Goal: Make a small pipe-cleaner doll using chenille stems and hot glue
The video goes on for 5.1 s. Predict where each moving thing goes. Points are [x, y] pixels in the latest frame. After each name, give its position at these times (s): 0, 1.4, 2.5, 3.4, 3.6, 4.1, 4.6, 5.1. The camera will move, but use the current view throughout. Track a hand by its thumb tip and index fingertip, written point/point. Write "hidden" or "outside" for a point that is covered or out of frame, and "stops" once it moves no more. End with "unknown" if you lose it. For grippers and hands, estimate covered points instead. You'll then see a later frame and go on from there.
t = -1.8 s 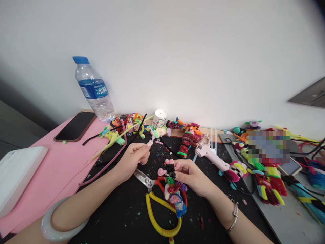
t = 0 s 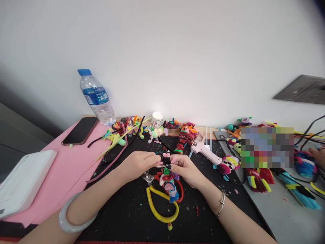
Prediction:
small multicolored pipe-cleaner doll: [168, 177] [155, 142] [152, 147] [148, 147] stops
black pipe cleaner: hidden hidden hidden [155, 149] [155, 149] [175, 169] [182, 171] [181, 171]
left hand: [159, 163]/[157, 164] [159, 153]/[148, 147] [152, 153]/[144, 156] [143, 138]/[142, 143] [140, 137]/[139, 142] [159, 153]/[156, 160] [163, 160]/[162, 161] [163, 161]/[158, 167]
right hand: [169, 166]/[172, 169] [187, 147]/[184, 146] [181, 151]/[177, 151] [175, 157]/[175, 148] [179, 157]/[174, 153] [167, 168]/[168, 166] [170, 165]/[170, 177] [167, 166]/[167, 181]

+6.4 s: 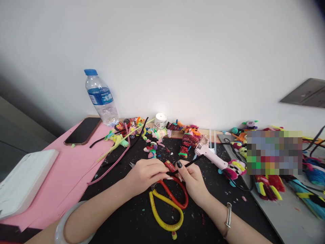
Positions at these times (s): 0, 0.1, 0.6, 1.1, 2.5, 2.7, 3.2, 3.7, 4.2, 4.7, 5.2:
black pipe cleaner: [186, 165] [186, 165] [187, 171] [185, 173] [188, 164] [187, 166] [187, 166] [186, 166] [186, 166] [188, 167] [181, 167]
left hand: [168, 175]/[172, 175] [169, 175]/[171, 175] [166, 171]/[165, 176] [166, 173]/[165, 177] [167, 170]/[168, 168] [167, 172]/[169, 171] [165, 173]/[170, 171] [166, 174]/[171, 173] [167, 176]/[169, 177] [168, 166]/[169, 168] [175, 185]/[168, 192]
right hand: [178, 162]/[182, 180] [179, 161]/[182, 179] [175, 170]/[177, 182] [173, 172]/[171, 181] [181, 160]/[180, 178] [179, 162]/[179, 181] [178, 163]/[179, 180] [177, 163]/[179, 180] [177, 164]/[179, 182] [174, 166]/[172, 179] [174, 169]/[178, 189]

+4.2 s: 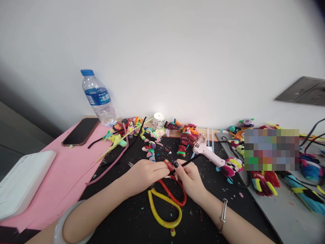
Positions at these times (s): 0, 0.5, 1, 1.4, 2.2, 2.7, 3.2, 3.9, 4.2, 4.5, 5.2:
left hand: [165, 175]/[168, 176] [166, 165]/[168, 167] [173, 183]/[166, 190] [168, 175]/[170, 171] [166, 170]/[171, 170] [169, 168]/[171, 175] [169, 165]/[170, 173] [170, 181]/[169, 185] [173, 180]/[172, 177] [168, 175]/[172, 175] [164, 166]/[170, 164]
right hand: [175, 162]/[178, 180] [172, 165]/[171, 177] [172, 167]/[177, 187] [172, 164]/[174, 183] [175, 162]/[175, 180] [175, 162]/[176, 179] [177, 162]/[177, 177] [174, 164]/[176, 180] [178, 160]/[178, 177] [175, 162]/[176, 180] [180, 161]/[181, 175]

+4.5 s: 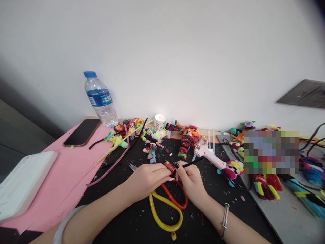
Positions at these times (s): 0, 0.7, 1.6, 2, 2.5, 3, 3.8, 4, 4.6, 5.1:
black pipe cleaner: [186, 165] [184, 168] [158, 165] [162, 172] [162, 177] [167, 182] [171, 177] stops
red lighter: [171, 168] [171, 168] [171, 168] [176, 169] [179, 158] [182, 170] stops
left hand: [169, 177]/[172, 177] [164, 168]/[170, 167] [158, 149]/[166, 157] [165, 161]/[170, 169] [169, 169]/[167, 178] [173, 174]/[169, 189] stops
right hand: [176, 164]/[176, 182] [181, 163]/[182, 177] [180, 165]/[174, 164] [175, 169]/[176, 170] [180, 159]/[175, 160] [186, 158]/[181, 176] [180, 159]/[182, 175] [180, 158]/[181, 175] [180, 160]/[182, 177] [179, 159]/[182, 178]

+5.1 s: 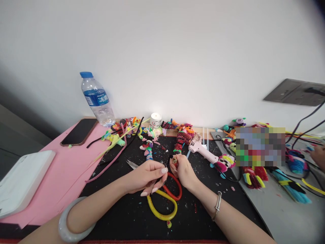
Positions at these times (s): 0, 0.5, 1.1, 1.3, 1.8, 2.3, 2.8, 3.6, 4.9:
black pipe cleaner: [167, 169] [167, 169] [167, 169] [167, 169] [168, 169] [168, 170] [166, 166] [166, 166] [166, 161]
left hand: [168, 168]/[163, 182] [168, 168]/[163, 182] [168, 168]/[163, 183] [168, 169]/[163, 183] [168, 170]/[163, 184] [168, 173]/[162, 187] [168, 169]/[162, 181] [170, 172]/[158, 179] [166, 164]/[161, 175]

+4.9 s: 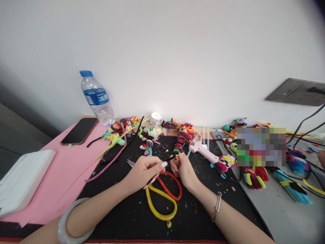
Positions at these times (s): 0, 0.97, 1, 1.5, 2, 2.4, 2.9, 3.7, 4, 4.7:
black pipe cleaner: [166, 161] [167, 161] [167, 161] [165, 160] [158, 152] [157, 150] [150, 138] [152, 143] [152, 160] [149, 158]
red lighter: [176, 161] [176, 160] [176, 160] [176, 160] [172, 155] [169, 154] [169, 158] stops
scissors with red and yellow handles: [159, 190] [159, 190] [159, 190] [159, 190] [159, 190] [159, 190] [158, 189] [191, 173] [195, 171] [192, 176]
left hand: [166, 164]/[161, 175] [166, 164]/[160, 174] [166, 164]/[160, 175] [163, 164]/[156, 173] [156, 157]/[153, 165] [155, 155]/[153, 161] [148, 145]/[148, 150] [147, 148]/[149, 153] [149, 156]/[141, 166] [146, 153]/[137, 163]
right hand: [176, 151]/[177, 170] [176, 153]/[177, 169] [176, 153]/[177, 169] [176, 152]/[177, 169] [173, 156]/[172, 154] [174, 158]/[168, 152] [162, 182]/[160, 169] [183, 177]/[194, 184] [193, 174]/[189, 182] [188, 179]/[185, 180]

